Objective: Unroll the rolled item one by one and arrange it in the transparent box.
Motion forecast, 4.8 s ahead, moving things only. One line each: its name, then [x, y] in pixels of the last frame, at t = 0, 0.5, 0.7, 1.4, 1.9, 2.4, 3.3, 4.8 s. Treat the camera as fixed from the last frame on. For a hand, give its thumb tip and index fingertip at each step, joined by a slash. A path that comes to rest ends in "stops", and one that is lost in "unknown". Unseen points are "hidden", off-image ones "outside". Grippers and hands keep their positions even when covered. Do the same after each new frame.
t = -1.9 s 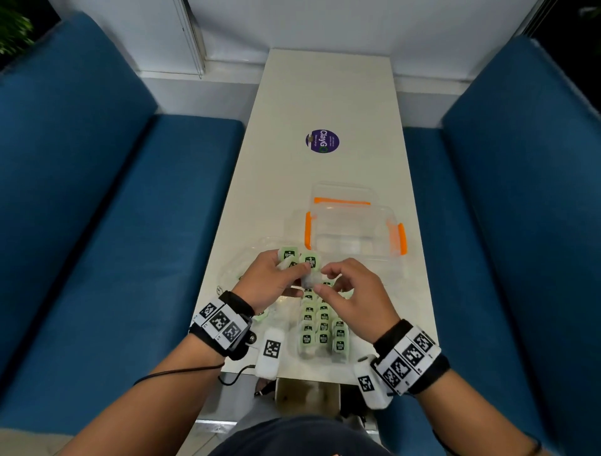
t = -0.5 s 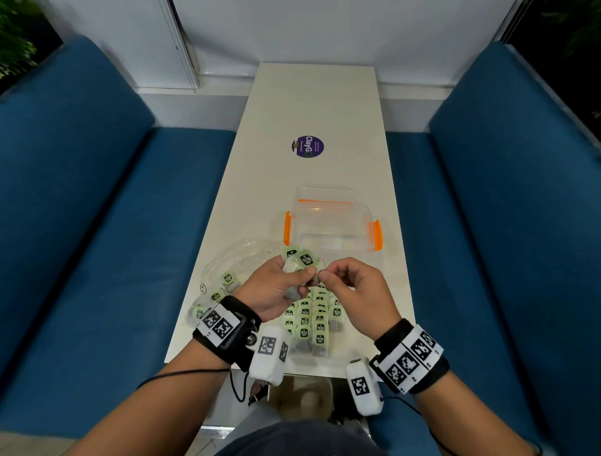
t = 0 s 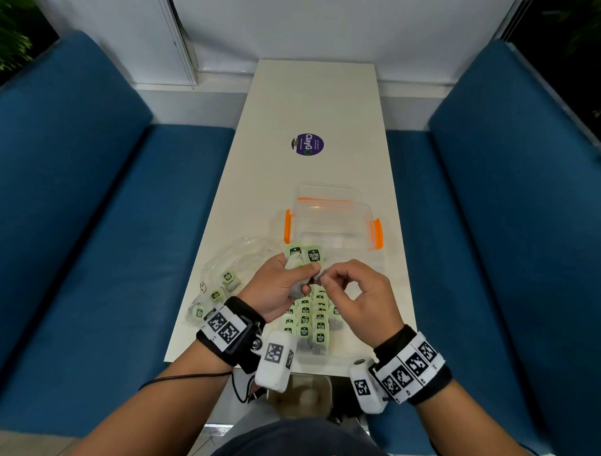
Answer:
green-tagged tea bag: [315, 260] [313, 263] [314, 262] [319, 264] [323, 263] [322, 260] [339, 267] [325, 291]
green-tagged tea bag: [295, 255] [295, 257] [296, 256] [295, 256] [298, 257] [297, 254] [315, 264] [305, 282]
left hand: [318, 267]/[316, 261] [317, 269]/[318, 265] [315, 265]/[318, 264] [316, 260]/[322, 267] [320, 260]/[322, 267] [316, 255]/[322, 258] [334, 283]/[331, 279] [323, 300]/[325, 288]
right hand: [327, 280]/[327, 281] [328, 282]/[325, 281] [323, 285]/[322, 284] [331, 269]/[327, 271] [325, 269]/[334, 282] [330, 276]/[329, 268] [338, 277]/[345, 290] [333, 288]/[333, 292]

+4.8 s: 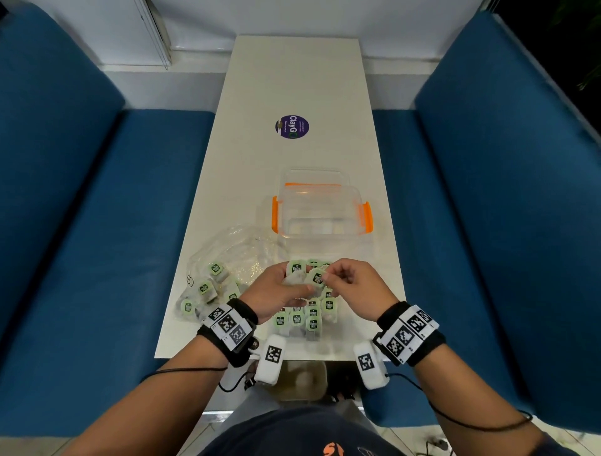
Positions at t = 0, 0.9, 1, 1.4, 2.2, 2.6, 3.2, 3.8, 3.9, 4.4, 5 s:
green-tagged tea bag: [316, 279] [329, 317] stops
green-tagged tea bag: hidden [301, 288] [302, 288] [310, 284] [307, 249] [314, 253] [303, 242] [303, 244] [300, 244] [301, 249] [313, 249]
green-tagged tea bag: [296, 271] [287, 280] [288, 281] [293, 278] [285, 254] [288, 253] [278, 247] [278, 248] [277, 250] [280, 248] [284, 250]
left hand: [314, 288]/[316, 276] [301, 299]/[303, 279] [302, 299]/[305, 281] [315, 295]/[315, 281] [307, 254]/[309, 259] [312, 252]/[316, 255] [302, 243]/[297, 246] [302, 242]/[298, 244] [300, 244]/[299, 243] [303, 253]/[301, 248] [312, 252]/[305, 249]
right hand: [324, 276]/[325, 279] [334, 323]/[339, 320] [332, 322]/[339, 316] [318, 284]/[319, 289] [346, 249]/[339, 251] [324, 244]/[321, 246] [325, 270]/[323, 278] [318, 249]/[315, 258] [318, 251]/[315, 260] [318, 257]/[316, 267] [332, 242]/[330, 242]

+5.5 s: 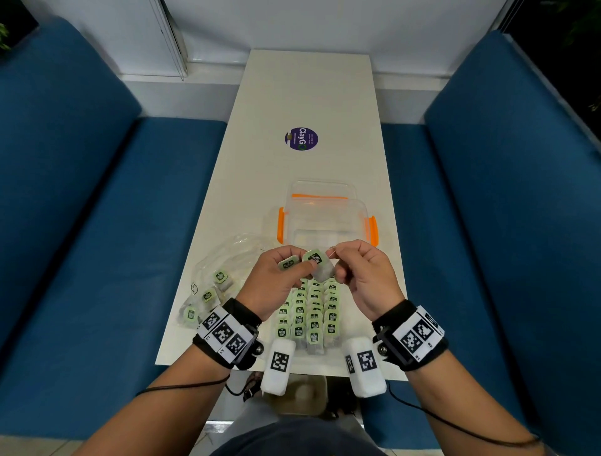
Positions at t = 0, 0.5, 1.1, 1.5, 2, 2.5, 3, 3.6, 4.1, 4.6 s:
left hand: [314, 262]/[313, 263] [311, 264]/[309, 264] [319, 271]/[314, 265] [319, 271]/[308, 268] [317, 271]/[308, 268] [317, 276]/[319, 267] [312, 267]/[312, 262] [313, 268]/[313, 261] [315, 262]/[310, 256] [315, 263]/[316, 258]
right hand: [338, 253]/[335, 254] [331, 259]/[335, 252] [329, 265]/[329, 259] [328, 263]/[329, 255] [328, 263]/[328, 256] [328, 264]/[328, 258] [329, 273]/[329, 264] [329, 266]/[330, 258] [324, 275]/[326, 264] [329, 269]/[325, 259]

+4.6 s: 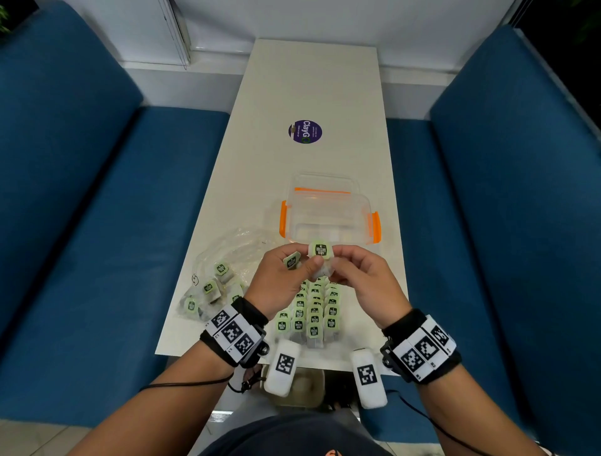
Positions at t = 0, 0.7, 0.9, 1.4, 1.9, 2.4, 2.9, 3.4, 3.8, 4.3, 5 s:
green-tagged tea bag: [321, 257] [329, 257] [329, 259] [341, 276] [331, 334] stops
green-tagged tea bag: [292, 260] [301, 267] [303, 268] [307, 279] [307, 283] [319, 282] [320, 273] [322, 261] [317, 259] [324, 255] [327, 252]
left hand: [318, 257]/[319, 253] [329, 270]/[331, 261] [330, 272]/[332, 265] [329, 291]/[325, 278] [308, 288]/[315, 275] [319, 285]/[321, 278] [319, 272]/[317, 276] [319, 264]/[320, 266] [316, 263]/[323, 260] [326, 272]/[326, 265] [326, 269]/[330, 257]
right hand: [332, 263]/[328, 253] [335, 253]/[333, 264] [335, 254]/[334, 265] [337, 284]/[346, 296] [330, 341]/[343, 338] [337, 275]/[332, 285] [340, 271]/[337, 275] [324, 274]/[327, 271] [331, 277]/[336, 281] [331, 266]/[331, 269] [345, 256]/[343, 252]

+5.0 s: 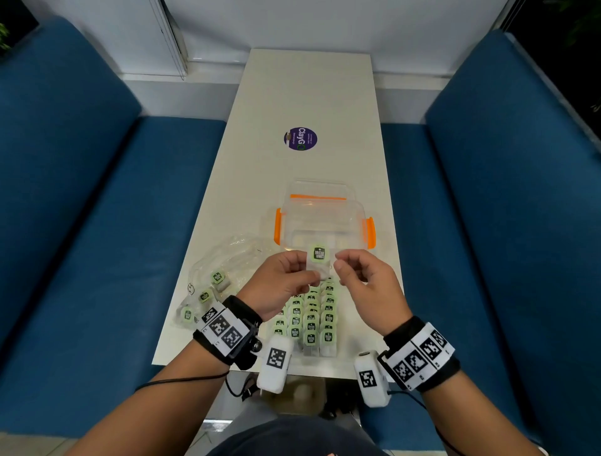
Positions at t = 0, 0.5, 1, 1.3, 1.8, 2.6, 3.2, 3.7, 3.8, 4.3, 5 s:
green-tagged tea bag: [319, 260] [333, 263] [343, 288] stops
green-tagged tea bag: hidden hidden hidden hidden hidden hidden [218, 304] [228, 305] [227, 304] [222, 284] [233, 260]
green-tagged tea bag: [218, 280] [218, 280] [218, 280] [218, 280] [218, 280] [216, 272] [176, 270] [185, 292] [186, 292] [173, 283] [213, 271]
left hand: [318, 276]/[322, 265] [319, 279]/[317, 273] [267, 320]/[263, 312] [265, 327]/[266, 318] [212, 297]/[208, 296] [193, 281]/[183, 285] [184, 265]/[198, 264] [192, 295]/[201, 286] [193, 295]/[200, 286] [181, 287]/[194, 281] [237, 276]/[239, 266]
right hand: [337, 263]/[335, 259] [334, 272]/[339, 286] [349, 294]/[351, 304] [345, 291]/[346, 298] [263, 275]/[264, 275] [222, 280]/[229, 285] [205, 275]/[206, 282] [219, 305]/[236, 288] [222, 307]/[234, 297] [216, 283]/[222, 276] [229, 256]/[238, 259]

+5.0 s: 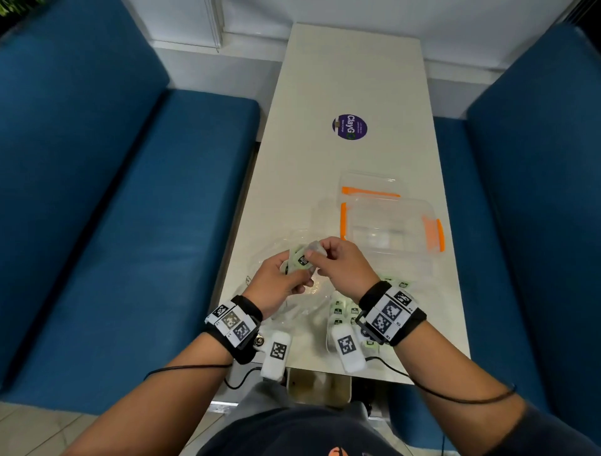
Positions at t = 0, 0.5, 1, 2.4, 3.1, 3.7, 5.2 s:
green-tagged tea bag: [307, 257] [374, 269] [410, 293] hidden hidden hidden hidden
green-tagged tea bag: hidden [352, 276] [388, 290] [391, 298] [410, 292] [409, 300] hidden
green-tagged tea bag: hidden [345, 261] [383, 282] [373, 290] [384, 272] [383, 271] [412, 276]
green-tagged tea bag: [285, 267] [334, 266] hidden hidden [364, 277] [365, 273] [383, 269]
left hand: [311, 274]/[312, 263] [359, 265]/[360, 267] [397, 292]/[399, 292] [390, 297]/[387, 299] [385, 276]/[386, 277] [383, 273]/[388, 276] [405, 270]/[404, 273]
right hand: [307, 253]/[312, 256] [368, 280]/[374, 283] [414, 301]/[427, 315] [397, 303]/[397, 308] [413, 289]/[415, 295] [414, 302]/[418, 311] [415, 289]/[414, 293]

